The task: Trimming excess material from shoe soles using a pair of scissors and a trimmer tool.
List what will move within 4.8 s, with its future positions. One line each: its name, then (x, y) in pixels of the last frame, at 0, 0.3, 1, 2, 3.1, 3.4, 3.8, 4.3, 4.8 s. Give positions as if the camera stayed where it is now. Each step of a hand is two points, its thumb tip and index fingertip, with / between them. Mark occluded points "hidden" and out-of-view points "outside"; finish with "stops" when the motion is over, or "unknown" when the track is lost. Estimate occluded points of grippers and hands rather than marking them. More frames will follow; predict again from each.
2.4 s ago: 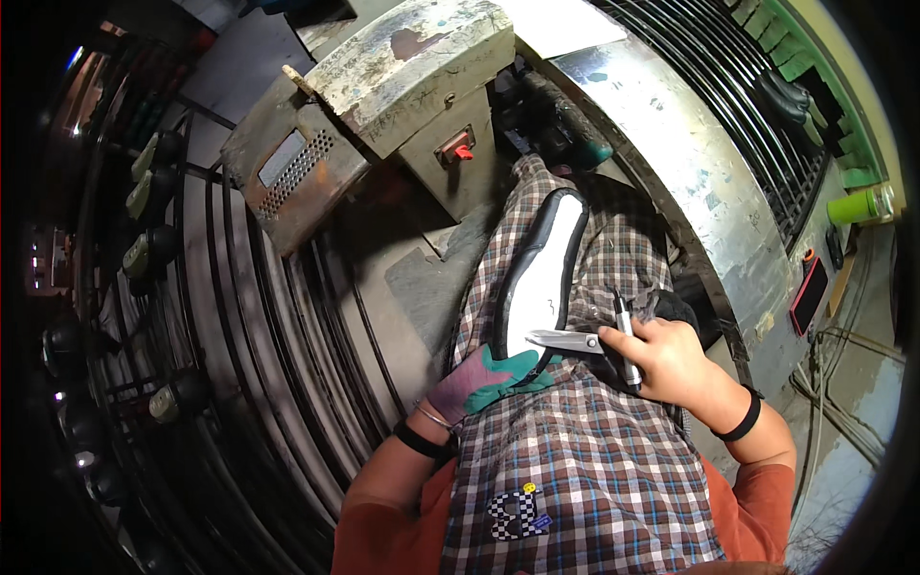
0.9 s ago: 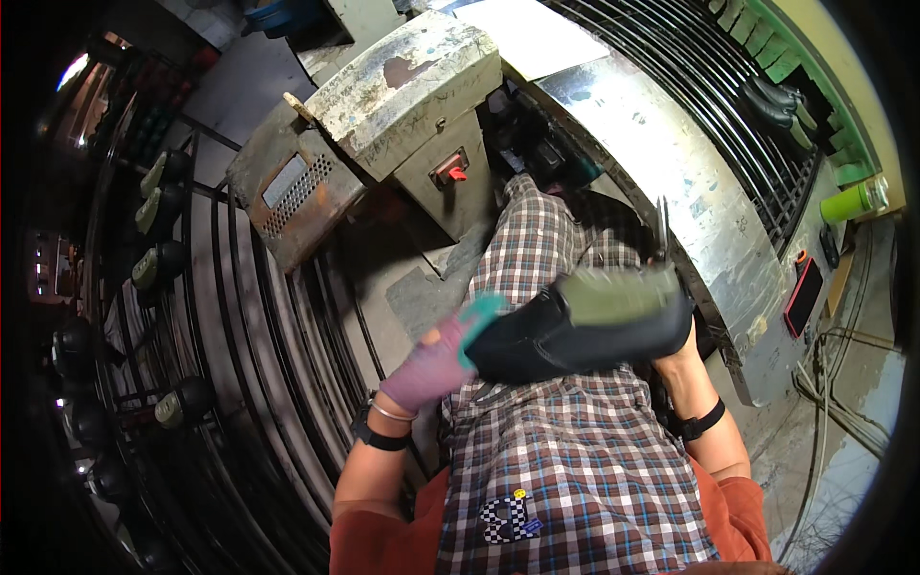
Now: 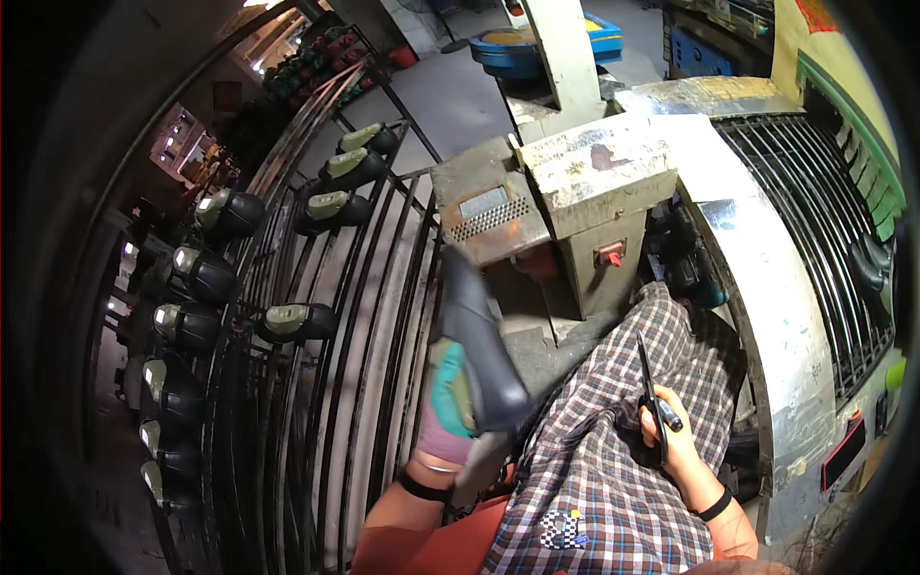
black-handled scissors: (650, 395) (656, 392) (745, 387) (786, 430) (672, 406) (661, 404) (651, 405) (666, 423) (666, 426)
silver and black marker pen: (667, 414) (672, 414) (752, 418) (788, 454) (690, 439) (679, 431) (671, 433) (688, 438) (692, 430)
black shoe on green last: (477, 349) (339, 263) (329, 227) stops
black shoe on green last: (867, 273) (867, 273) (867, 273) (873, 293) (638, 372) (636, 372) (638, 369) (637, 376) (637, 383)
left hand: (454, 349)/(470, 331) (318, 253)/(311, 257) (367, 209)/(347, 211) (841, 288)/(855, 255) (594, 424)/(603, 412) (593, 426)/(602, 415) (598, 427)/(608, 417) (591, 428)/(601, 422) (591, 435)/(603, 423)
right hand: (641, 418)/(648, 390) (646, 417)/(654, 391) (735, 420)/(753, 395) (772, 451)/(791, 438) (669, 440)/(671, 413) (657, 431)/(657, 406) (649, 431)/(650, 408) (673, 454)/(680, 418) (694, 460)/(683, 422)

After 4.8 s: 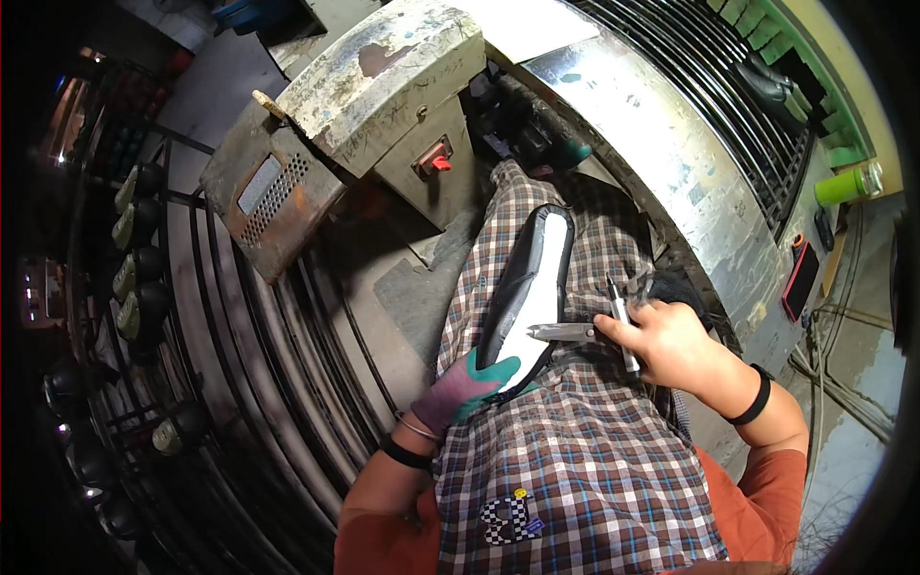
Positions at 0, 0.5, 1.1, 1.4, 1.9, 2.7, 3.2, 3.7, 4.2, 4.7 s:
black-handled scissors: (589, 333) (587, 350) (579, 321) (575, 348) (653, 236) (556, 293) (530, 313) (553, 300) (745, 279) (729, 295)
silver and black marker pen: (622, 326) (623, 349) (615, 338) (609, 346) (601, 331) (588, 304) (557, 315) (588, 311) (755, 297) (741, 311)
black shoe on green last: (530, 299) (531, 299) (530, 299) (531, 298) (577, 309) (429, 341) (241, 520) (244, 538) stops
left hand: (508, 378)/(515, 352) (500, 381)/(515, 352) (504, 380)/(515, 351) (507, 377)/(521, 348) (484, 342)/(480, 283) (421, 359)/(432, 331) (221, 522)/(218, 510) (214, 522)/(216, 534) (633, 116)/(618, 52) (728, 109)/(742, 76)
right hand: (639, 356)/(607, 323) (636, 369)/(599, 340) (597, 355)/(588, 316) (611, 366)/(588, 337) (648, 278)/(623, 267) (561, 321)/(547, 285) (535, 339)/(523, 305) (568, 335)/(563, 293) (737, 303)/(756, 281) (720, 318)/(742, 294)

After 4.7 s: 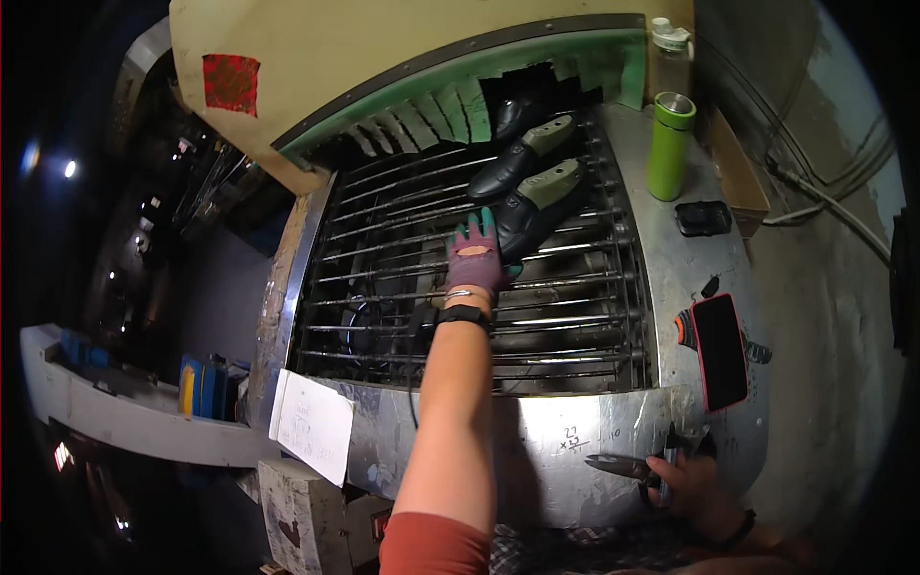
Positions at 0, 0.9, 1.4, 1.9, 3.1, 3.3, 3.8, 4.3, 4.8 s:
black-handled scissors: (641, 470) (632, 454) outside outside outside outside outside outside (558, 541)
silver and black marker pen: (667, 466) (659, 462) outside outside outside outside outside outside outside
black shoe on green last: (532, 214) outside outside outside outside outside outside outside outside
left hand: (506, 264)/(480, 212) outside outside outside outside outside outside outside outside
right hand: (649, 491)/(651, 461) (652, 469)/(642, 448) outside outside outside outside outside outside (544, 544)/(537, 525)

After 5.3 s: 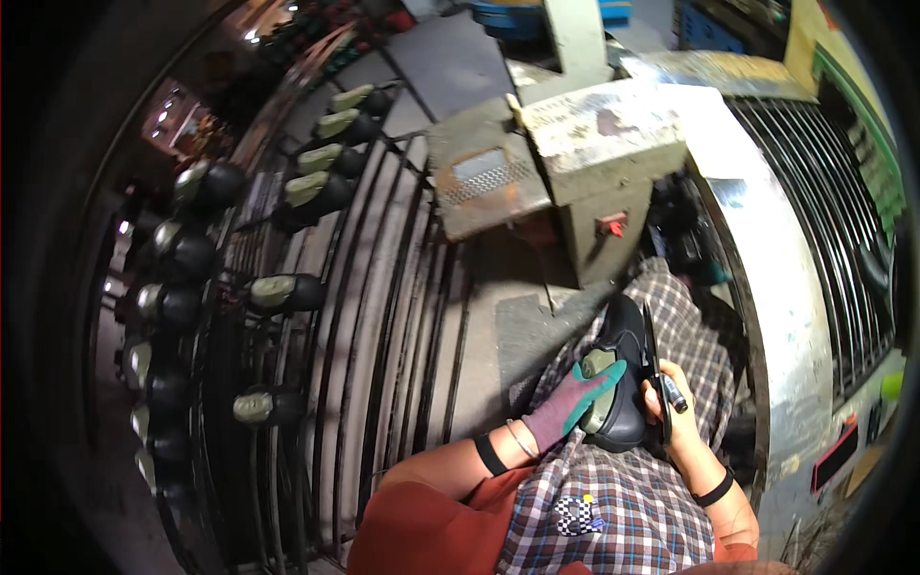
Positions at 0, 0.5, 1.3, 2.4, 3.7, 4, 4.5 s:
black-handled scissors: (654, 367) (633, 357) (607, 373) (789, 383) (790, 440) (778, 421) (672, 390)
silver and black marker pen: (671, 391) (652, 373) (627, 382) (793, 405) (785, 461) (775, 447) (689, 423)
black shoe on green last: (615, 374) (368, 334) (290, 285) hidden hidden hidden (286, 277)
black shoe on green last: (877, 273) (877, 273) (877, 273) (877, 273) (853, 316) (722, 346) (652, 352)
left hand: (612, 374)/(618, 353) (347, 361)/(339, 338) (270, 273)/(255, 291) (593, 178)/(550, 123) (825, 332)/(798, 307) (659, 351)/(658, 362) (599, 358)/(632, 381)
right hand: (644, 393)/(652, 363) (626, 383)/(631, 354) (602, 399)/(609, 370) (777, 412)/(800, 389) (774, 459)/(799, 443) (763, 442)/(789, 420) (668, 418)/(669, 392)

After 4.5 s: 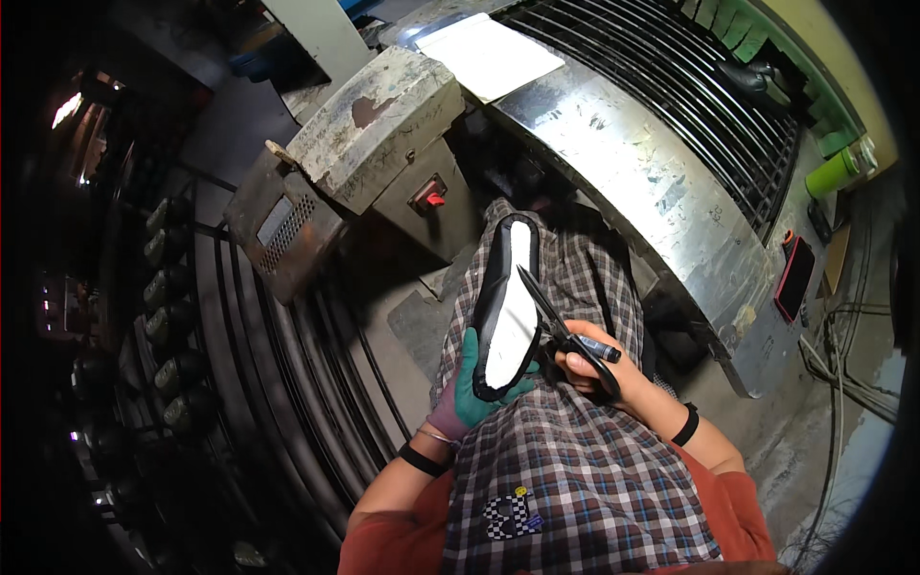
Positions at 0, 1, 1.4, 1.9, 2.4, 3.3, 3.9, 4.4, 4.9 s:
black-handled scissors: (556, 326) (559, 338) (572, 343) (559, 349) (552, 356) (551, 343) (519, 330) (524, 342) (680, 272)
silver and black marker pen: (595, 348) (592, 352) (605, 342) (594, 347) (586, 350) (585, 352) (545, 329) (546, 338) (690, 286)
black shoe on green last: (507, 306) (493, 310) (498, 315) (492, 317) (493, 321) (473, 328) (276, 441) (218, 485) hidden
left hand: (466, 335)/(519, 334) (460, 336)/(513, 332) (465, 337)/(515, 332) (461, 334)/(509, 325) (466, 337)/(512, 335) (485, 347)/(455, 312) (310, 437)/(283, 426) (202, 473)/(213, 495) (421, 282)/(397, 257)
right hand: (566, 357)/(557, 328) (571, 368)/(565, 329) (622, 366)/(583, 332) (587, 376)/(569, 340) (607, 368)/(567, 348) (562, 374)/(555, 342) (534, 358)/(522, 328) (534, 367)/(524, 335) (671, 302)/(679, 263)

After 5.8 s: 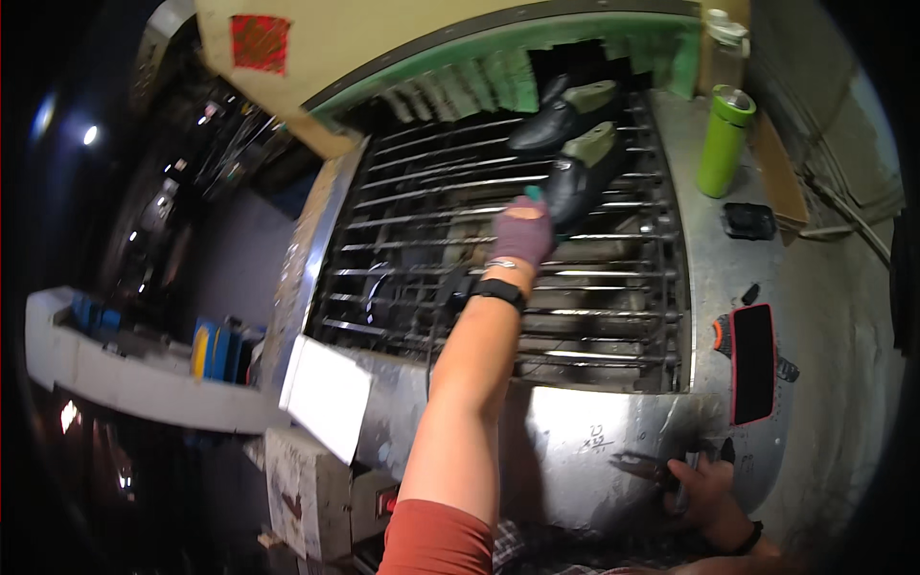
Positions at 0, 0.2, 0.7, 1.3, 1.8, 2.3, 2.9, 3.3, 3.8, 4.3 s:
black-handled scissors: (660, 471) (666, 461) (663, 450) outside outside outside outside outside outside (533, 514)
silver and black marker pen: (686, 479) (691, 470) (687, 457) outside outside outside outside outside outside hidden
black shoe on green last: (578, 180) (573, 246) (431, 555) outside (474, 573) outside outside outside outside outside
left hand: (565, 235)/(541, 204) (580, 274)/(575, 273) outside/(479, 571) outside outside outside outside outside outside outside
right hand: (668, 499)/(672, 469) (673, 486)/(680, 457) (676, 468)/(675, 445) outside outside outside outside outside outside (542, 532)/(536, 526)

